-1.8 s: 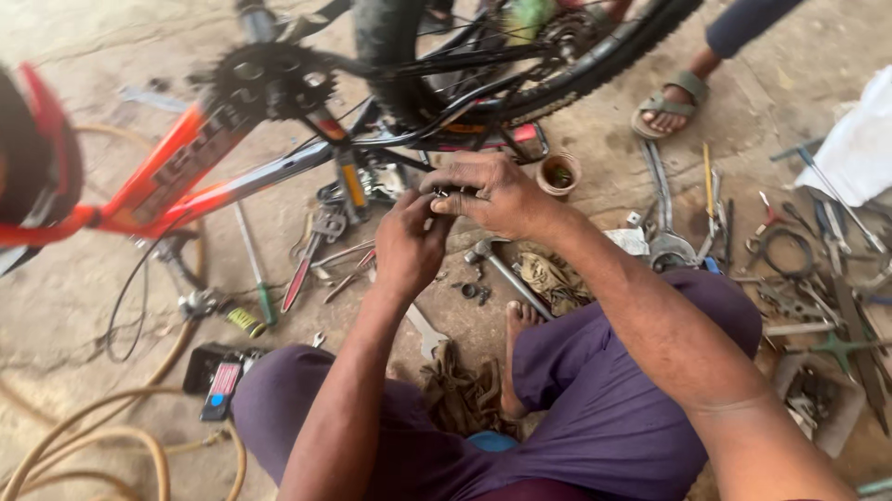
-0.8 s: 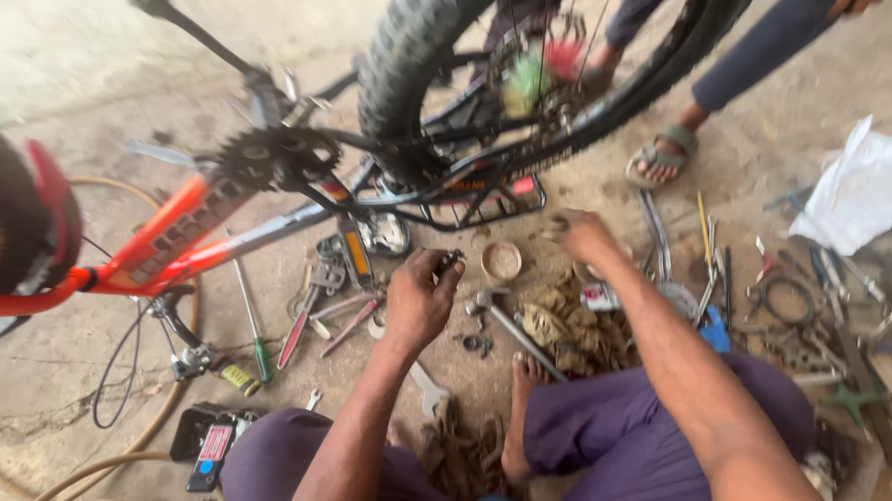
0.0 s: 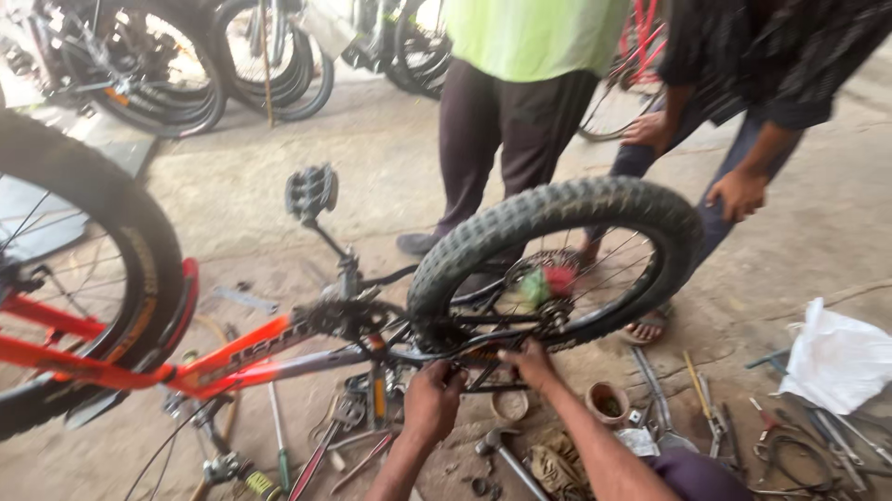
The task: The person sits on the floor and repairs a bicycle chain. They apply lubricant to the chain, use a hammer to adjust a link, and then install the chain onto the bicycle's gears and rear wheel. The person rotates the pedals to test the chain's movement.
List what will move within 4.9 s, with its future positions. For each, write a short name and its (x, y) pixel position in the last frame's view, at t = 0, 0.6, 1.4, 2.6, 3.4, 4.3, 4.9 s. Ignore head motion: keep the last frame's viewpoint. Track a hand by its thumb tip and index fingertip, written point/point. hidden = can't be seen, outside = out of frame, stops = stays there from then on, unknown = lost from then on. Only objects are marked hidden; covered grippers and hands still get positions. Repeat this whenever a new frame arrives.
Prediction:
bicycle chain: (477, 365) (478, 364) (541, 372) (438, 411) (444, 423) (436, 428) (457, 429)
left hand: (464, 372)/(457, 370) (480, 387)/(473, 377) (394, 454)/(386, 450) (403, 444)/(408, 435) (381, 441)/(392, 428) (430, 417)/(431, 404) (443, 411)/(452, 434)
right hand: (487, 346)/(494, 339) (485, 360)/(485, 352) (729, 266)/(716, 277) (464, 407)/(457, 400) (488, 418)/(480, 415) (444, 428)/(438, 429) (469, 419)/(454, 423)

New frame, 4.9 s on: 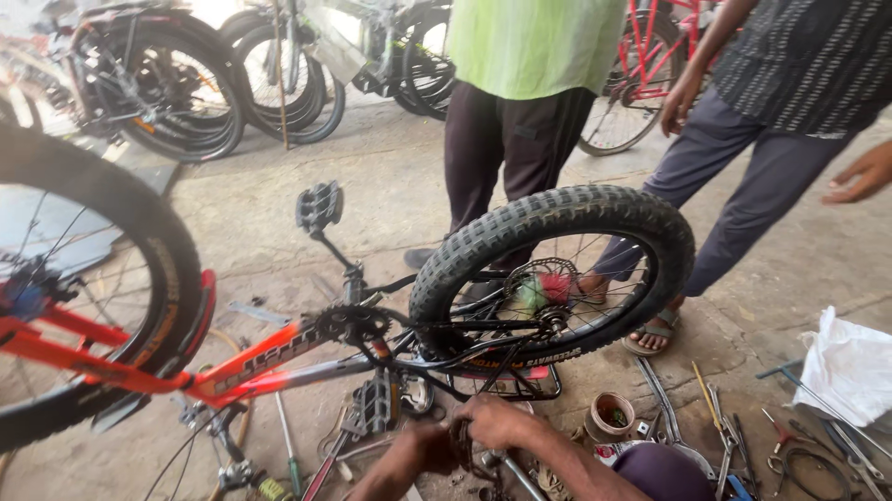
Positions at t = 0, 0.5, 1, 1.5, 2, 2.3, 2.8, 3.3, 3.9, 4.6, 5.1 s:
bicycle chain: (461, 438) (462, 440) (468, 451) (480, 443) (479, 441) (473, 446) (475, 449) (455, 442) (435, 416) (448, 423) (449, 400)
left hand: (447, 421)/(457, 443) (459, 416)/(467, 447) (465, 449)/(478, 461) (450, 413)/(469, 419) (460, 417)/(466, 409) (463, 416)/(467, 422) (455, 418)/(468, 434) (421, 389)/(428, 403) (418, 374)/(426, 380) (442, 388)/(439, 372) (432, 417)/(432, 401)
right hand: (473, 429)/(458, 433) (478, 425)/(464, 423) (474, 438)/(468, 438) (485, 422)/(483, 417) (488, 415)/(480, 408) (483, 422)/(475, 417) (481, 416)/(475, 405) (478, 435)/(470, 425) (460, 405)/(464, 403) (455, 398)/(441, 393) (468, 395)/(469, 393)

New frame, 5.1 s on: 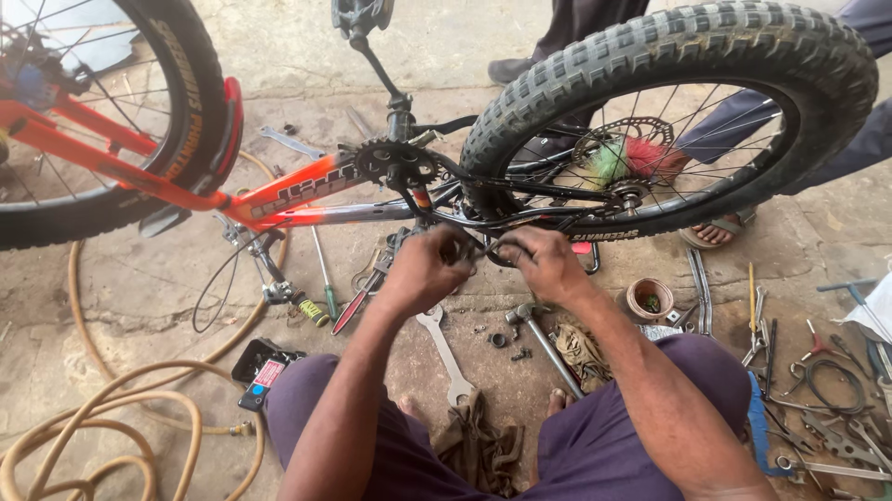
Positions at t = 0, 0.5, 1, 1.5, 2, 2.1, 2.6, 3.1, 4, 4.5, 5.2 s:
bicycle chain: (481, 253) (499, 245) (502, 231) (503, 281) (537, 282) (534, 293) (506, 306) (524, 281) (526, 262) (517, 260) (529, 222)
left hand: (462, 266)/(464, 252) (479, 251)/(470, 238) (440, 234)/(438, 244) (271, 197)/(285, 207) (518, 271)/(515, 249) (531, 271)/(531, 255) (507, 230)/(503, 228) (551, 219)/(542, 224) (544, 218)/(543, 215) (372, 246)/(387, 250) (258, 226)/(252, 239)
right hand: (501, 251)/(502, 249) (520, 239)/(516, 232) (529, 230)/(524, 229) (757, 167)/(737, 173) (563, 221)/(555, 223) (550, 225)/(543, 226) (553, 241)/(550, 236) (571, 219)/(564, 215) (569, 217)/(566, 210) (678, 226)/(671, 221) (890, 232)/outside

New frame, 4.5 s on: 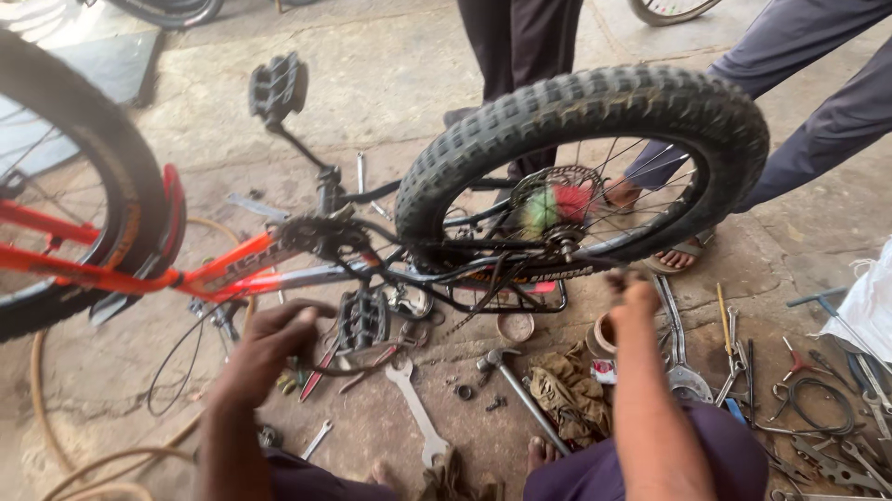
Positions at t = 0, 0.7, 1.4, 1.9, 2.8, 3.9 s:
bicycle chain: (474, 309) (477, 272) (426, 289) (422, 351) (455, 358) (449, 284)
left hand: (314, 314)/(333, 315) (209, 300)/(205, 313) (132, 330)/(132, 313) (355, 381)/(351, 381) (458, 381)/(463, 370) (125, 351)/(141, 346)
right hand: (637, 257)/(629, 252) (834, 249)/(834, 238) (777, 212)/(764, 205) (467, 384)/(450, 375) (487, 379)/(476, 362) (716, 203)/(711, 200)

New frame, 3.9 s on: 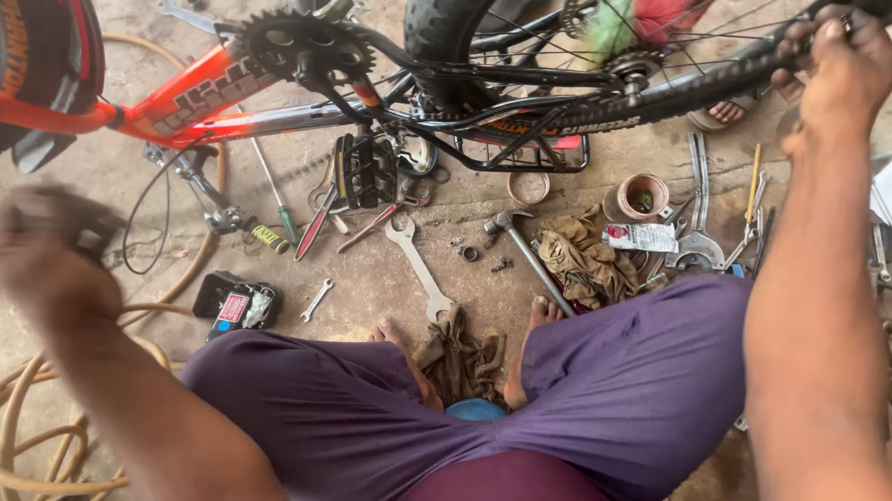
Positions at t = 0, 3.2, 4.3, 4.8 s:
bicycle chain: (467, 122) (464, 71) (509, 68) (456, 52)
left hand: (56, 195)/(76, 189) outside (509, 45)/outside outside
right hand: (823, 23)/(820, 17) (891, 7)/outside (498, 56)/(498, 13) (497, 51)/(502, 50)

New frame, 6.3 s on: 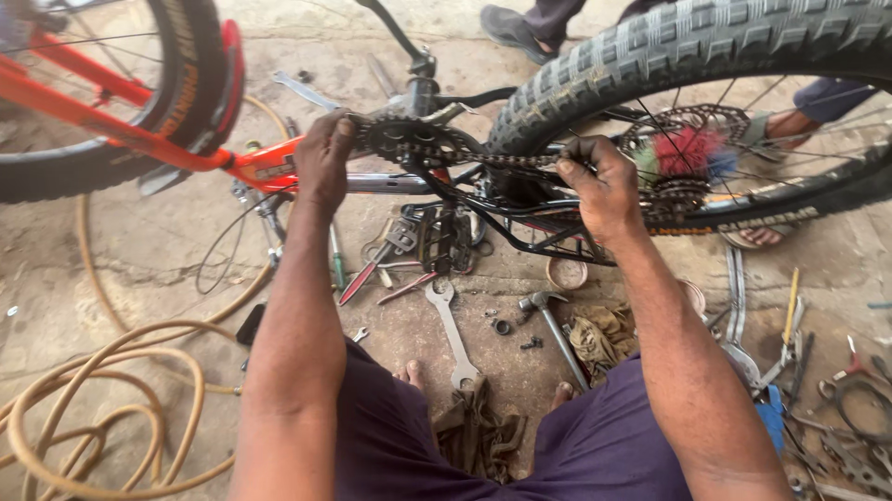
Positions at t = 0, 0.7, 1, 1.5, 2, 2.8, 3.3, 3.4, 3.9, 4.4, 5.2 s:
bicycle chain: (481, 157) (504, 147) (538, 142) (490, 122) (482, 162) (604, 213) (596, 207) (598, 206) (614, 200) (536, 180) (530, 164)
left hand: (349, 119)/(346, 108) (362, 102)/(328, 90) (462, 143)/(487, 128) (414, 109)/(406, 99) (333, 118)/(327, 119) (342, 143)/(350, 143) (270, 133)/(287, 123) (245, 136)/(263, 120) (313, 115)/(333, 108) (263, 97)/(263, 90) (524, 161)/(521, 139)
right hand: (560, 164)/(564, 159) (574, 150)/(578, 145) (610, 147)/(615, 144) (542, 143)/(552, 138) (533, 171)/(541, 167) outside outside/(891, 187) outside outside (795, 149)/(774, 174) (538, 171)/(537, 163)

